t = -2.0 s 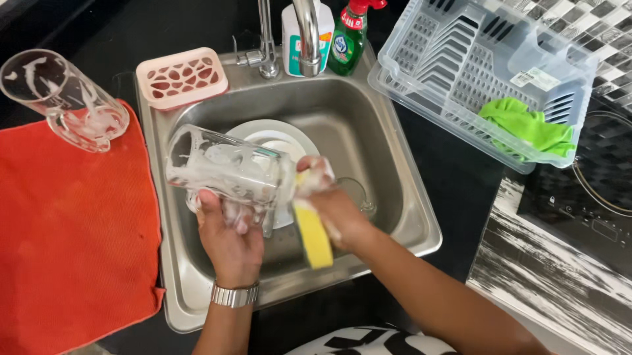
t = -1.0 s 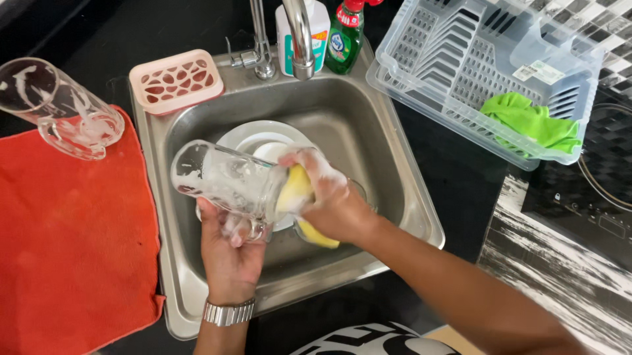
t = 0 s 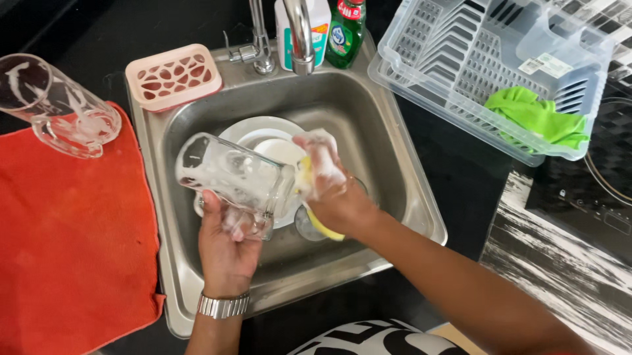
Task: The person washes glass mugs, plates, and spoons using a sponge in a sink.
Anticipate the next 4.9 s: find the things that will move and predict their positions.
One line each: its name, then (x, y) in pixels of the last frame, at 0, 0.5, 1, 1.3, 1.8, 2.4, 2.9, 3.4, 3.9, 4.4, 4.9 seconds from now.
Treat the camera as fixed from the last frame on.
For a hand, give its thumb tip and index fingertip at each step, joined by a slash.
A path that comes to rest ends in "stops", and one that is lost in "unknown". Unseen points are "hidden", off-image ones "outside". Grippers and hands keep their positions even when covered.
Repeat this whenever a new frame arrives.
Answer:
yellow and green sponge: (312, 197) (311, 208) (301, 190) (314, 164) (295, 144) (311, 155) (327, 188) (378, 184) (383, 180) (408, 156) (419, 164)
clear glass mug: (236, 177) (241, 177) (223, 170) (249, 180) (303, 198) (294, 209) outside outside outside (45, 114) (45, 114)
left hand: (202, 188)/(225, 209) (200, 186)/(229, 210) (195, 192)/(221, 184) (205, 194)/(228, 205) (232, 199)/(251, 222) (247, 175)/(254, 197) outside outside outside (15, 197)/(19, 187) (360, 221)/(355, 201)
right hand: (301, 188)/(300, 142) (294, 193)/(296, 123) (302, 201)/(280, 156) (313, 175)/(320, 129) (290, 136)/(282, 128) (318, 151)/(302, 170) (332, 196)/(301, 158) (384, 181)/(359, 148) (392, 175)/(374, 140) (424, 146)/(410, 132) (413, 153)/(413, 135)

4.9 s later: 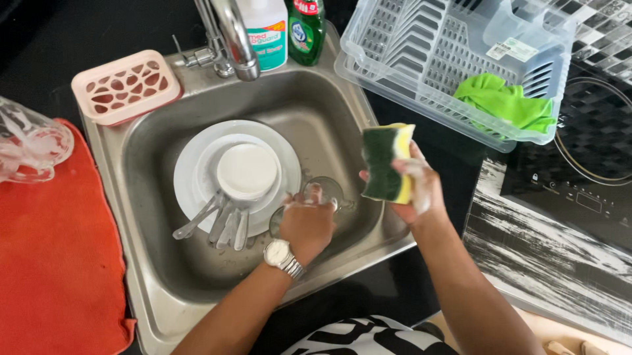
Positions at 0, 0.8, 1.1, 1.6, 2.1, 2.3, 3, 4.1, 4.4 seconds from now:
yellow and green sponge: (387, 163) (323, 150) (337, 144) (254, 171) (299, 119) (353, 125) (361, 138) (307, 143) (261, 133)
clear glass mug: (325, 195) (325, 195) (325, 195) (329, 177) (329, 175) (325, 176) (323, 164) (267, 188) (264, 194)
left hand: (336, 223)/(330, 203) (338, 222)/(314, 184) (327, 203)/(315, 195) (329, 203)/(328, 207) (325, 193)/(321, 188) (343, 197)/(315, 175) (308, 163)/(315, 144) (247, 194)/(242, 158) (230, 178)/(229, 165)
right hand: (379, 152)/(379, 133) (318, 164)/(323, 130) (329, 150)/(335, 121) (251, 155)/(251, 159) (326, 144)/(302, 113) (355, 116)/(339, 101) (353, 141)/(365, 123) (319, 138)/(307, 123) (270, 163)/(256, 110)

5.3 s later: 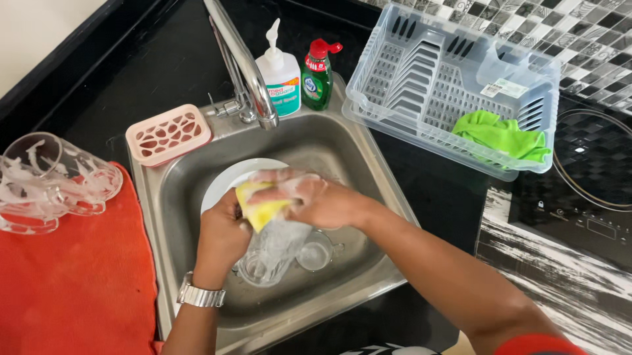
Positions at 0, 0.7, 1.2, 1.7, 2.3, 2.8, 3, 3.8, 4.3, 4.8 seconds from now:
yellow and green sponge: (263, 201) (300, 199) (295, 228) (281, 241) (261, 258) (275, 245) (260, 261) (259, 239) (262, 232) (266, 232)
clear glass mug: (272, 244) (258, 236) (271, 251) (278, 249) (266, 258) (274, 247) (273, 255) (271, 241) (270, 226) (268, 226)
left hand: (240, 220)/(251, 205) (226, 214)/(230, 207) (259, 211)/(266, 201) (271, 206)/(277, 201) (272, 211)/(277, 213) (281, 209)/(284, 197) (280, 210)/(284, 211) (242, 202)/(262, 215) (222, 205)/(239, 184) (234, 216)/(240, 194)
right hand: (278, 219)/(248, 197) (310, 219)/(304, 192) (289, 205)/(295, 203) (302, 218)/(301, 223) (308, 264)/(302, 257) (292, 268)/(281, 240) (299, 269)/(296, 258) (296, 258)/(288, 254) (285, 261)/(267, 227) (281, 268)/(271, 232)

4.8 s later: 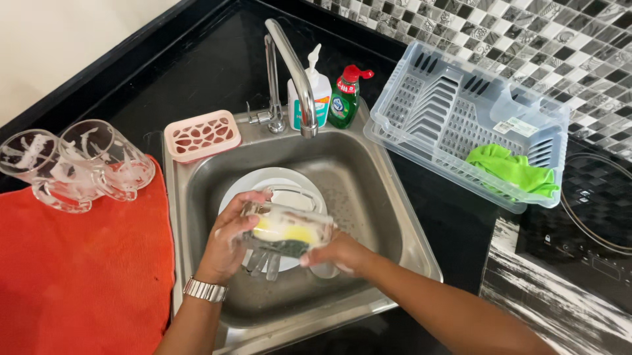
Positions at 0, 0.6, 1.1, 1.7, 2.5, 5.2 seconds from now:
yellow and green sponge: (283, 235) (293, 239) (291, 204) (300, 225) (274, 269) (282, 209)
clear glass mug: (287, 229) (285, 249) (281, 234) (278, 222) (274, 224) (266, 255)
left hand: (258, 215)/(265, 195) (269, 229)/(273, 221) (258, 247)/(248, 235) (233, 221)/(250, 240) (238, 218)/(242, 241) (283, 258)/(292, 258)
right hand: (295, 271)/(287, 236) (303, 262)/(300, 238) (306, 244)/(292, 204) (289, 261)/(273, 238) (286, 283)/(271, 266) (295, 259)/(294, 217)

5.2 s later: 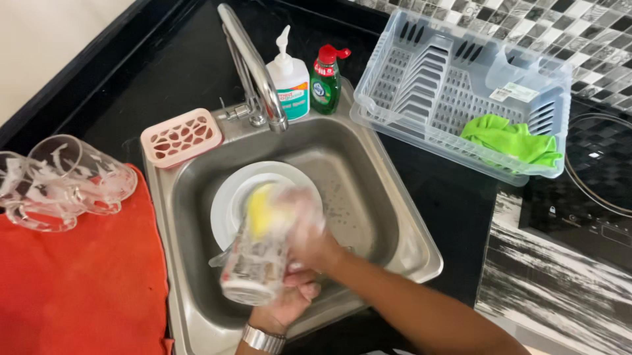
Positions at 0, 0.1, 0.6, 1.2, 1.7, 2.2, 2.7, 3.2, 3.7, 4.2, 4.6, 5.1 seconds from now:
yellow and green sponge: (265, 210) (276, 212) (264, 207) (308, 204) (298, 224) (322, 241) (314, 204) (329, 215) (337, 202) (325, 213) (324, 218) (337, 183)
clear glass mug: (258, 256) (263, 257) (260, 239) (266, 224) (260, 224) (276, 221) (274, 214) (263, 214) (268, 217) (263, 212) (255, 214) (284, 219)
left hand: (275, 258)/(285, 257) (275, 255)/(289, 260) (252, 237)/(270, 218) (227, 236)/(241, 249) (229, 236)/(239, 255) (242, 236)/(248, 257) (244, 234)/(254, 255) (234, 236)/(243, 249) (239, 237)/(251, 253) (239, 234)/(249, 249) (232, 234)/(241, 244) (245, 234)/(259, 249)
right hand: (284, 260)/(278, 216) (282, 229)/(283, 202) (270, 219)/(264, 186) (313, 222)/(301, 197) (299, 241)/(279, 229) (314, 218)/(314, 197) (317, 222)/(312, 215) (314, 237)/(306, 234) (324, 222)/(320, 219) (316, 228)/(312, 228) (319, 237)/(313, 233) (334, 196)/(332, 195)

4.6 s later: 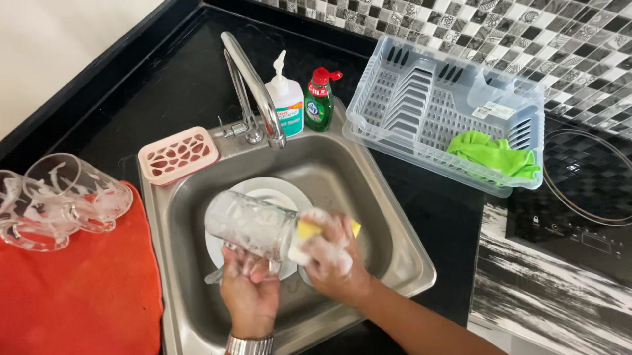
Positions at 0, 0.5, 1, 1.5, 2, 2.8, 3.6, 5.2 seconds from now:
yellow and green sponge: (321, 229) (334, 194) (329, 231) (324, 262) (295, 280) (307, 231) (301, 223) (306, 224)
clear glass mug: (253, 226) (281, 231) (281, 235) (259, 225) (249, 227) (243, 232) (255, 230) (242, 229)
left hand: (229, 246)/(239, 256) (243, 246)/(256, 260) (244, 245)/(255, 263) (231, 248)/(245, 262) (219, 255)/(242, 264) (207, 247)/(226, 262) (227, 254)/(243, 268) (218, 250)/(235, 265)
right hand: (316, 248)/(311, 243) (331, 208)/(329, 206) (317, 227)/(311, 211) (315, 243)/(315, 228) (284, 268)/(300, 240) (300, 236)/(298, 214) (305, 228)/(297, 206) (301, 238)/(296, 234)

